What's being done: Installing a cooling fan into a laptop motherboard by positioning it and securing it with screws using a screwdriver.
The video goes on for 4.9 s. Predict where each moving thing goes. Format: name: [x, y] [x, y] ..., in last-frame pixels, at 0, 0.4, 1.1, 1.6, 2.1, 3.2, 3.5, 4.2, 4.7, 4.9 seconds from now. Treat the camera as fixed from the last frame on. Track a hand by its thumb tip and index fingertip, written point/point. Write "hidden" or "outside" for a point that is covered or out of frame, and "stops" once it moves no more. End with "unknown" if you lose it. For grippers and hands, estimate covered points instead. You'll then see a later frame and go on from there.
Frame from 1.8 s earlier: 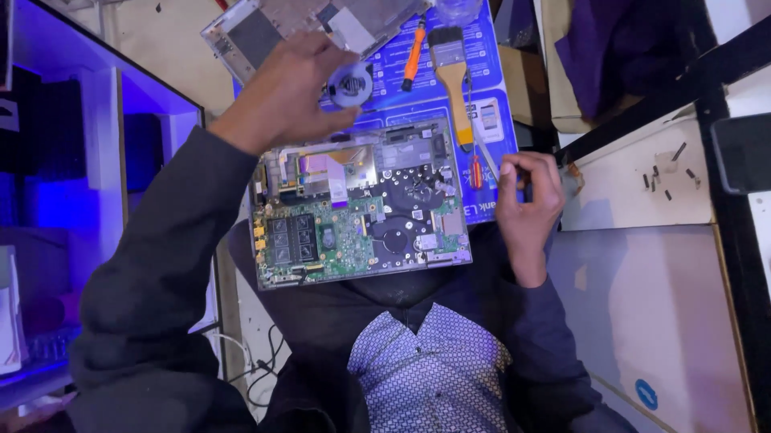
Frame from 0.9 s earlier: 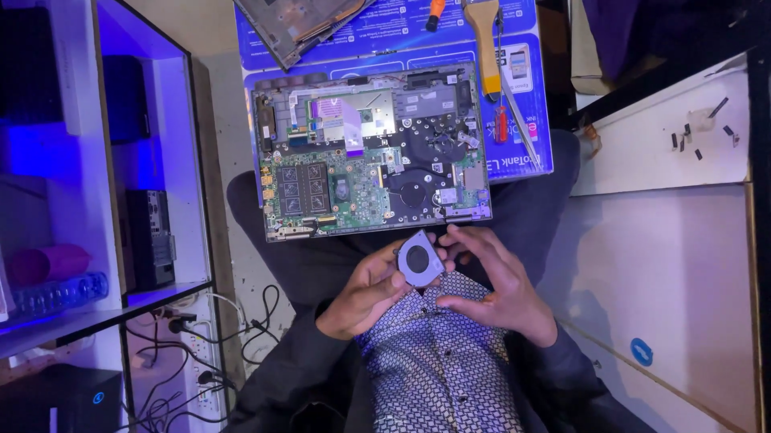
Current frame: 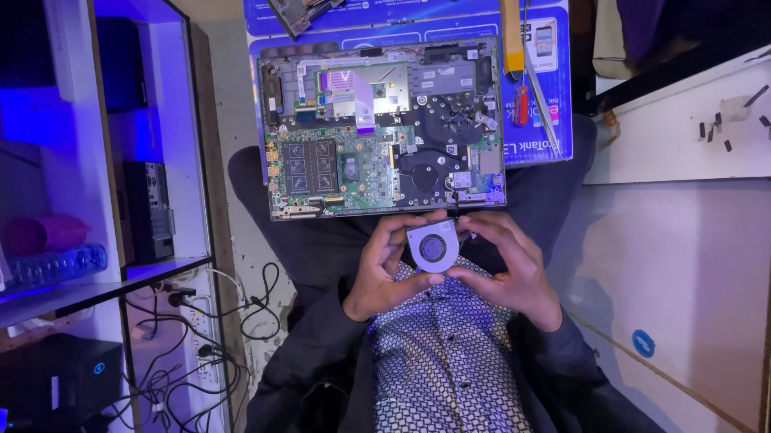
silver laptop cooling fan: [432, 247] [426, 241] [452, 235] [447, 231] [440, 216] [449, 219] [451, 216] [464, 241] [455, 204] [431, 181]
left hand: [444, 284]/[424, 221] [447, 268]/[401, 235] [432, 247]/[409, 227] [436, 249]/[426, 234] [428, 241]/[423, 236] [432, 245]/[428, 235] [434, 242]/[427, 234] [450, 260]/[452, 263] [447, 237]/[441, 233] [414, 235]/[410, 235]
right hand: [447, 269]/[464, 222] [461, 246]/[478, 212] [471, 225]/[475, 220] [462, 226]/[474, 207] [442, 228]/[457, 195] [474, 231]/[482, 209] [474, 228]/[482, 205] [469, 264]/[443, 208] [438, 226]/[465, 172] [428, 201]/[440, 155]

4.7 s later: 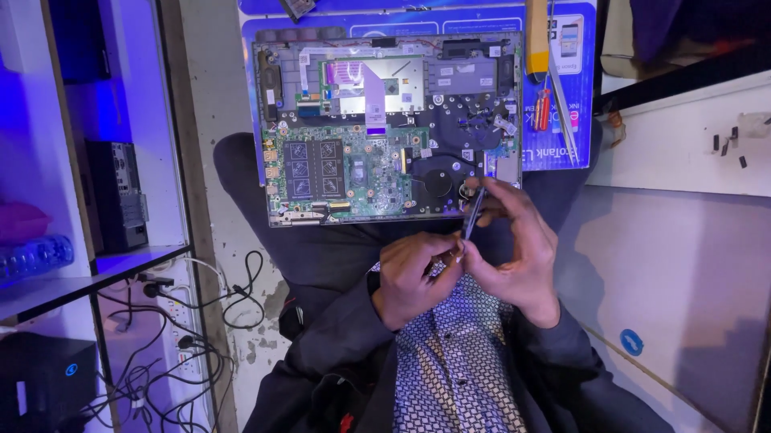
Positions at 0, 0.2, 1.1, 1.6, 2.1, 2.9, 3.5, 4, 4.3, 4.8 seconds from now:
silver laptop cooling fan: [473, 213] [450, 188] [436, 192] [441, 191] [436, 194] [437, 192] [437, 187] [432, 186] stops
left hand: [462, 247]/[457, 243] [427, 244]/[423, 244] [393, 221]/[394, 215] [400, 218]/[396, 207] [408, 223]/[409, 221] [413, 212]/[407, 207] [411, 216]/[402, 203] [415, 212]/[400, 203] [422, 208]/[401, 211] [418, 204]/[403, 203]
right hand: [456, 237]/[487, 179] [444, 208]/[462, 161] [419, 217]/[450, 181] [411, 214]/[459, 200] [416, 204]/[455, 206] [443, 208]/[454, 168] [451, 166]/[460, 165] [445, 165]/[453, 164] [446, 213]/[464, 191] [450, 204]/[455, 188]

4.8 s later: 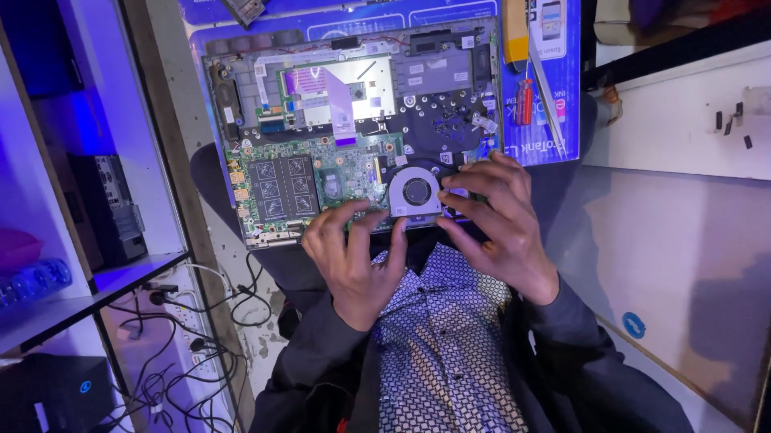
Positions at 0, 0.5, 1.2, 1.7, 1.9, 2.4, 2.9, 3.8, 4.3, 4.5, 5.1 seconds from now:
left hand: [401, 215]/[385, 216] [417, 217]/[385, 219] [432, 222]/[432, 175] [407, 229]/[423, 182] [411, 230]/[427, 167] [403, 221]/[422, 165] [412, 224]/[427, 172] [412, 225]/[418, 179] [400, 243]/[383, 213] [404, 233]/[383, 208] [402, 233]/[385, 220]
right hand: [433, 215]/[438, 198] [459, 194]/[448, 182] [453, 197]/[447, 184] [453, 205]/[449, 188] [454, 203]/[449, 188] [453, 204]/[449, 188] [453, 201]/[449, 188] [423, 218]/[418, 210] [421, 220]/[409, 211] [430, 218]/[421, 208] [517, 92]/[546, 109]

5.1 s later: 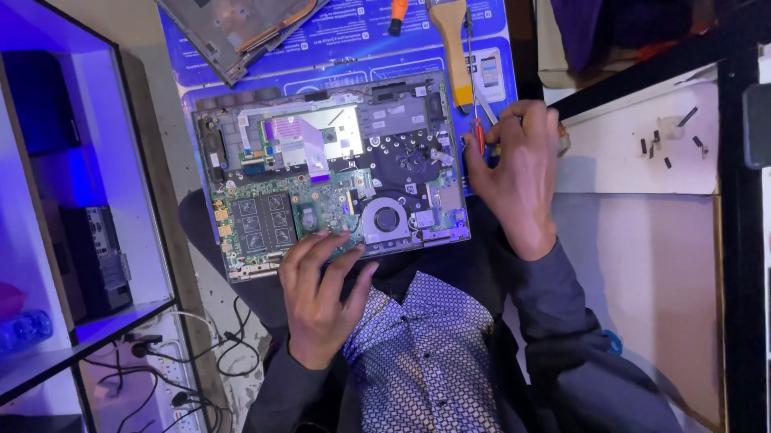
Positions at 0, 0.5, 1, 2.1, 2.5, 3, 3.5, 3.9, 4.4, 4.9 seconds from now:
long red-handled screwdriver: [477, 120] [519, 171] [421, 293] [426, 273] [428, 275] [434, 284] [439, 307] [432, 305] stops
left hand: [378, 260]/[362, 247] [366, 287]/[360, 278] [315, 288]/[334, 260] [311, 288]/[336, 264] [317, 289]/[339, 265] [333, 289]/[346, 269] [359, 333]/[357, 320] [360, 327]/[358, 314] [362, 331]/[358, 316] [358, 323]/[360, 311]
right hand: [470, 134]/[495, 147] [545, 205]/[563, 211] [476, 316]/[505, 307] [508, 281]/[493, 266] [518, 287]/[498, 264] [509, 295]/[496, 275] [483, 307]/[498, 284] [479, 304]/[493, 286] [483, 300]/[490, 286] [485, 292]/[489, 283]

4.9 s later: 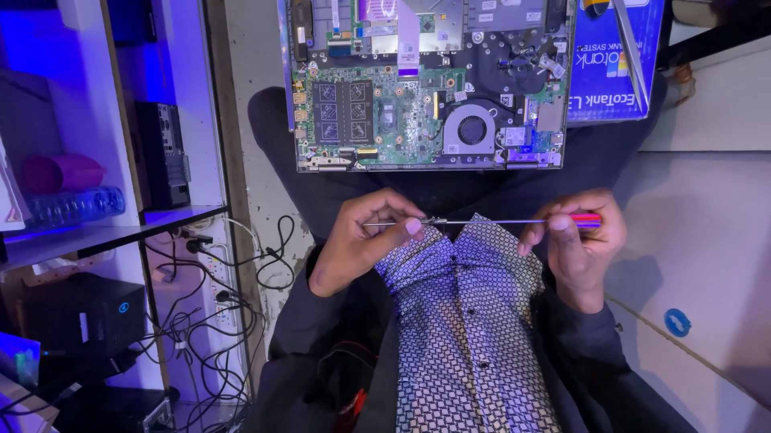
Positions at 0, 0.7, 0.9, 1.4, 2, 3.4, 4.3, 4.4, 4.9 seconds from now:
long red-handled screwdriver: [500, 221] [508, 227] [516, 230] [598, 228] [583, 245] [641, 144] [611, 142] [608, 139] [605, 159]
left hand: [416, 226]/[420, 215] [426, 229]/[421, 222] [429, 233]/[427, 229] [382, 223]/[355, 223] [397, 222]/[372, 216] [489, 220]/[476, 169] stops
right hand: [562, 217]/[565, 211] [563, 224]/[569, 216] [568, 222]/[573, 215] [682, 241]/[682, 227] [693, 276]/[687, 242] outside/[736, 138] [683, 147]/[658, 130] [673, 144]/[653, 123] [609, 168]/[613, 167]

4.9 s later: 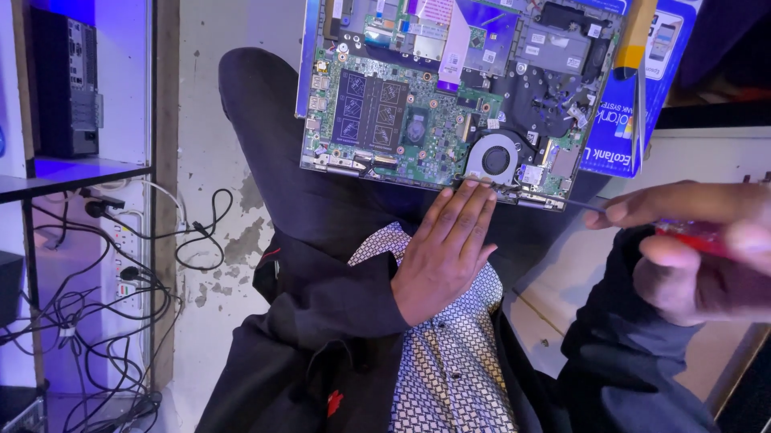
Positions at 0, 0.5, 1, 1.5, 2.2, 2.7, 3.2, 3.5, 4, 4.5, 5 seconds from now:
long red-handled screwdriver: [644, 221] [599, 216] [571, 232] [540, 236] [562, 228] [603, 219] [593, 227] [587, 236] [559, 231] [706, 254] [616, 267]
left hand: [495, 247]/[492, 194] [488, 234]/[500, 195] [492, 239]/[499, 197] [492, 242]/[499, 197] [495, 244]/[503, 196] [495, 244]/[502, 196] [492, 228]/[513, 202] [495, 217]/[518, 202] [494, 211]/[516, 198] [471, 253]/[454, 228] [493, 245]/[503, 223]
right hand: [656, 235]/[643, 228] [578, 210]/[623, 200] [611, 263]/[580, 231] [615, 272]/[529, 230] [599, 246]/[558, 211] [684, 261]/[604, 214] [615, 245]/[645, 204] [618, 281]/[621, 229] [592, 260]/[618, 229] outside [706, 293]/[703, 279]

